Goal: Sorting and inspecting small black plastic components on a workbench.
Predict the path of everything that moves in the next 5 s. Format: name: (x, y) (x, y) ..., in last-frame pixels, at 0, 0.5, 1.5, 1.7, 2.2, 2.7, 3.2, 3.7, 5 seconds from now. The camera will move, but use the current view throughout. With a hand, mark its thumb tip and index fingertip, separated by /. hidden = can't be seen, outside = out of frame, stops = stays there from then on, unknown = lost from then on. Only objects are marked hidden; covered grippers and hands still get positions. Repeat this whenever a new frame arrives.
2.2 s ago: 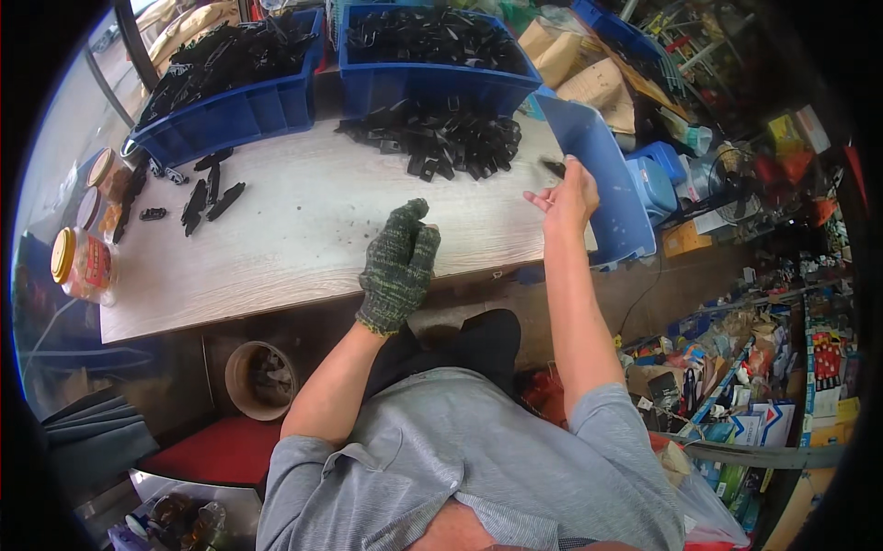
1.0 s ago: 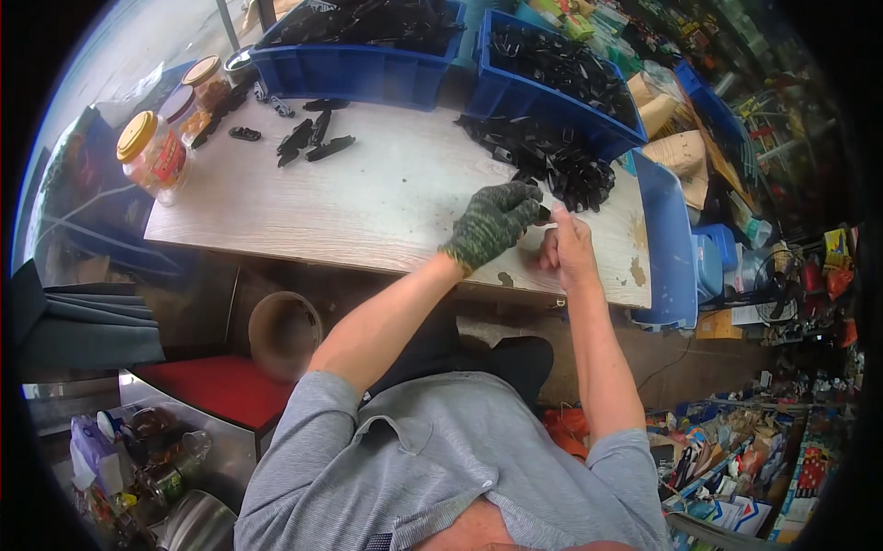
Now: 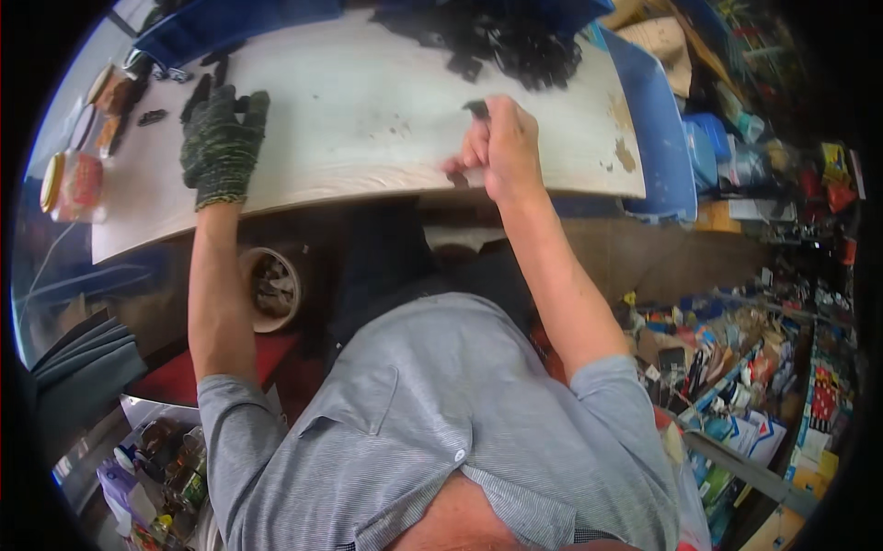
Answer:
short black plastic clip: (476, 109) (481, 114) (481, 123) (484, 126) (492, 129) hidden hidden hidden hidden
short black plastic clip: hidden hidden (461, 65) (461, 65) (461, 65) (461, 65) (482, 74) (472, 107) (477, 107)
long black plastic piece: hidden hidden (461, 127) (469, 130) (482, 132) hidden hidden hidden hidden
long black plastic piece: (195, 119) (195, 119) (195, 119) (195, 119) (195, 119) (195, 119) (195, 119) (195, 119) (316, 82)
left hand: (260, 94)/(238, 79) (260, 120)/(253, 102) (446, 126)/(451, 119) (454, 122)/(456, 107) (468, 136)/(461, 103) (464, 143)/(457, 115) (456, 118)/(444, 95) (473, 122)/(463, 112) (317, 91)/(309, 79)
right hand: (492, 97)/(483, 126) (498, 107)/(488, 130) (500, 114)/(486, 129) (498, 119)/(489, 134) (518, 113)/(511, 129) (534, 76)/(534, 87) (486, 79)/(486, 92) (481, 94)/(481, 114) (499, 98)/(484, 116)

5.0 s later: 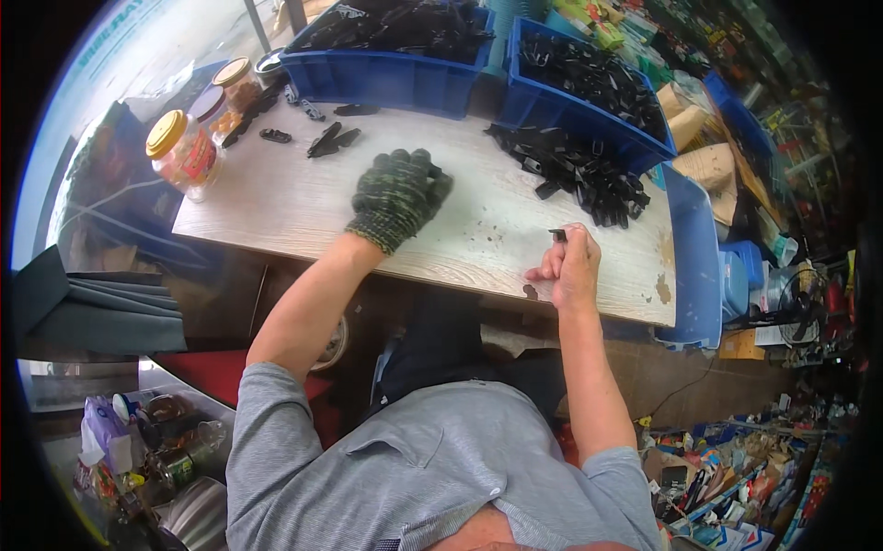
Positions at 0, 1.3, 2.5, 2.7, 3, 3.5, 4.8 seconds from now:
short black plastic clip: hidden hidden (628, 214) (631, 215) (590, 234) (566, 232) (570, 235)
long black plastic piece: (433, 172) (549, 245) hidden hidden hidden hidden hidden
long black plastic piece: (324, 138) (324, 138) (324, 138) (324, 138) (324, 138) (324, 138) (526, 239)
left hand: (429, 178)/(423, 164) (534, 241)/(540, 225) (555, 266)/(559, 244) (554, 259)/(557, 235) (571, 233)/(576, 207) (561, 219)/(561, 217) (504, 237)/(508, 225)
right hand: (572, 226)/(557, 238) (570, 235)/(557, 248) (635, 209)/(633, 222) (635, 213)/(632, 224) (601, 233)/(599, 247) (579, 230)/(565, 235) (585, 228)/(570, 243)

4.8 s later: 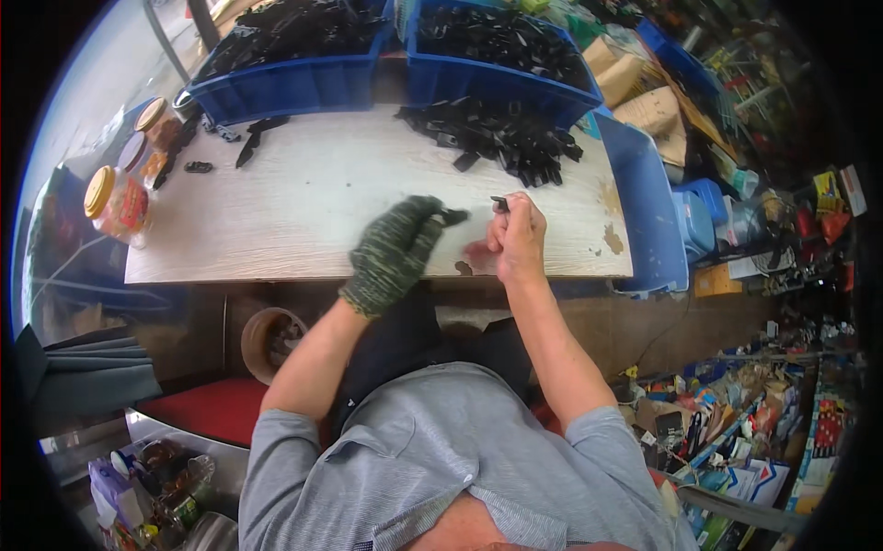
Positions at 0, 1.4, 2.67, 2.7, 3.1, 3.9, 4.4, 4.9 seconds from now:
short black plastic clip: hidden hidden (531, 199) (528, 199) (487, 219) (496, 216) (505, 213) (507, 218)
long black plastic piece: (248, 149) (248, 149) (248, 149) (248, 149) (248, 149) (277, 140) (316, 154) (495, 222)
left hand: (428, 219)/(431, 206) (479, 234)/(475, 208) (523, 217)/(515, 200) (518, 217)/(510, 202) (471, 227)/(465, 205) (270, 151)/(265, 143) (312, 166)/(312, 161) (480, 222)/(481, 215)
right hand: (514, 194)/(501, 212) (605, 169)/(610, 169) (536, 200)/(528, 207) (536, 200)/(527, 209) (495, 200)/(498, 224) (503, 203)/(496, 218) (520, 202)/(501, 215) (524, 208)/(505, 220)

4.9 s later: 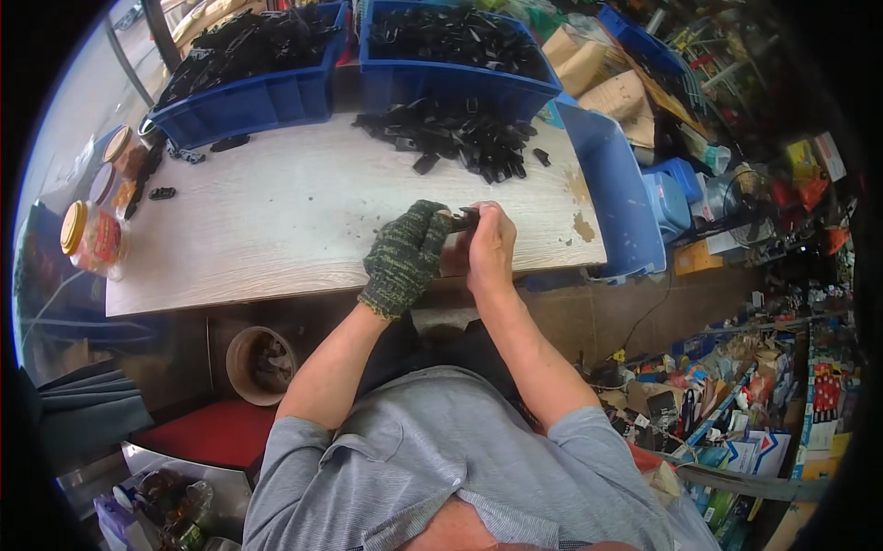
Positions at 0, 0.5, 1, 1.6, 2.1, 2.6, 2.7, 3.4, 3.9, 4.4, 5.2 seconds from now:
short black plastic clip: (541, 157) (541, 157) (541, 157) (541, 157) (545, 159) (469, 195) (463, 198) (446, 209) (449, 210) (466, 203) (475, 217)
long black plastic piece: (229, 143) (229, 143) (229, 143) (229, 143) (229, 143) (229, 143) (229, 143) (229, 143) (258, 150) (391, 203) (468, 220)
left hand: (443, 222)/(444, 215) (449, 215)/(448, 199) (462, 209)/(457, 197) (447, 231)/(441, 208) (459, 233)/(449, 208) (481, 213)/(471, 201) (472, 217)/(464, 209) (257, 165)/(245, 149) (254, 155)/(248, 139) (380, 210)/(381, 201) (454, 218)/(453, 203)
right hand: (487, 203)/(469, 217) (484, 211)/(478, 232) (489, 212)/(484, 234) (595, 158)/(592, 165) (544, 154)/(553, 163) (488, 185)/(483, 193) (478, 190)/(475, 203) (468, 196)/(459, 213) (474, 196)/(465, 214) (491, 195)/(472, 210) (488, 211)/(479, 227)

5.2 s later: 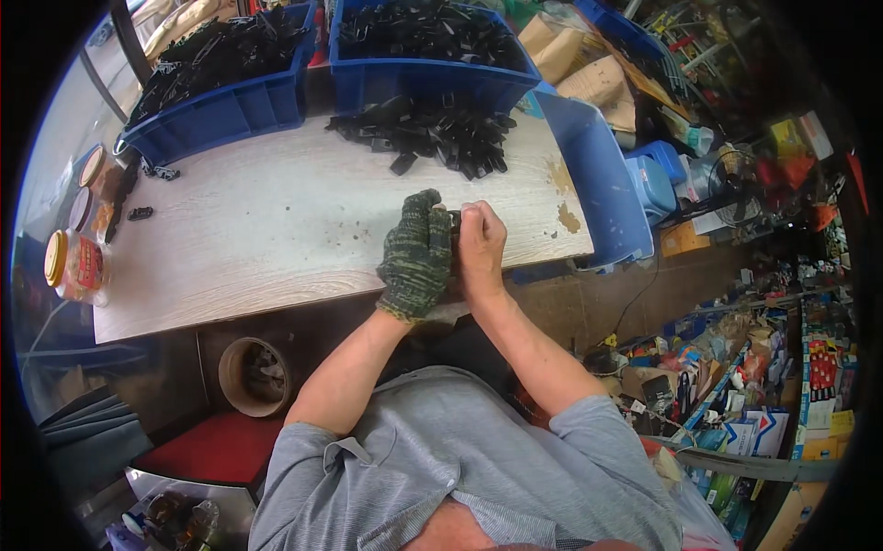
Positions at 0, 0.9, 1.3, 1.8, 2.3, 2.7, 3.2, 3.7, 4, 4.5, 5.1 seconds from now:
short black plastic clip: (455, 219) (565, 169) hidden hidden hidden hidden hidden hidden hidden hidden hidden
short black plastic clip: hidden hidden (497, 164) (474, 194) (448, 204) (439, 215) (447, 215) (447, 208) (444, 218) (449, 220) hidden
long black plastic piece: (448, 220) (553, 160) hidden hidden hidden hidden hidden hidden hidden hidden hidden
slotted black plastic piece: (141, 214) (141, 214) (141, 214) (141, 214) (141, 214) (177, 213) (247, 215) (351, 224) (429, 223) hidden hidden
left hand: (435, 219)/(433, 203) (444, 230)/(436, 208) (449, 236)/(444, 214) (449, 208)/(448, 184) (436, 199)/(431, 182) (170, 199)/(163, 186) (176, 210)/(171, 204) (339, 230)/(335, 221) (417, 227)/(418, 221) (432, 219)/(427, 204) (419, 238)/(417, 216)
right hand: (468, 210)/(461, 226) (570, 160)/(563, 163) (498, 165)/(508, 165) (482, 192)/(485, 204) (450, 199)/(444, 211) (445, 199)/(438, 216) (455, 198)/(448, 217) (454, 197)/(444, 214) (458, 200)/(443, 217) (457, 210)/(449, 231) (534, 153)/(530, 160)

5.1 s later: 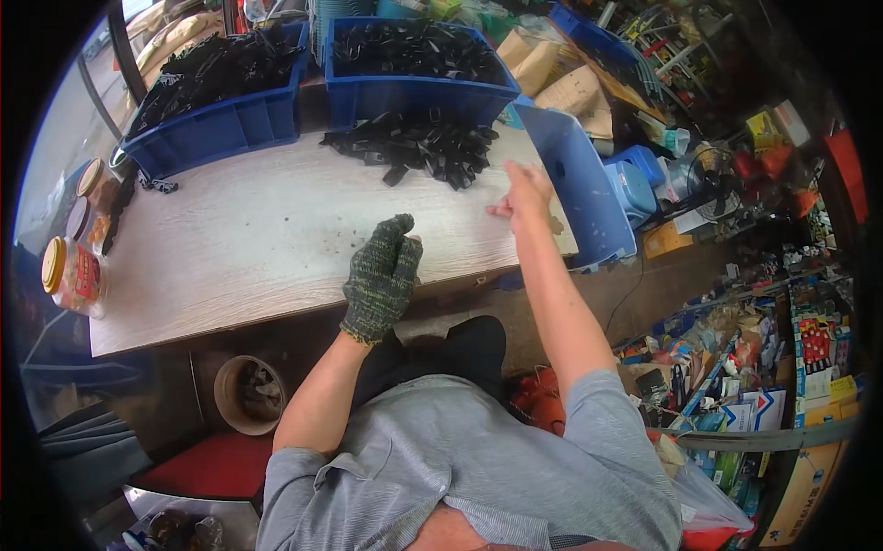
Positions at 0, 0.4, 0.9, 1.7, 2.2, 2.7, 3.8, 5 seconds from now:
short black plastic clip: hidden (467, 175) (446, 200) (406, 219) (408, 221) (403, 219) (426, 221) hidden
glossy black plastic piece: (166, 186) (166, 186) (166, 186) (166, 186) (230, 169) (279, 206) (415, 225) hidden
left hand: (414, 244)/(411, 224) (417, 244)/(411, 224) (440, 210)/(435, 194) (262, 201)/(259, 171) (227, 191)/(226, 169) (271, 220)/(267, 213) (395, 241)/(384, 214) (153, 177)/(140, 173)
right hand: (517, 161)/(514, 168) (470, 165)/(476, 171) (444, 196)/(447, 206) (411, 203)/(406, 229) (414, 206)/(406, 223) (414, 206)/(403, 222) (447, 205)/(438, 220) (546, 180)/(533, 192)

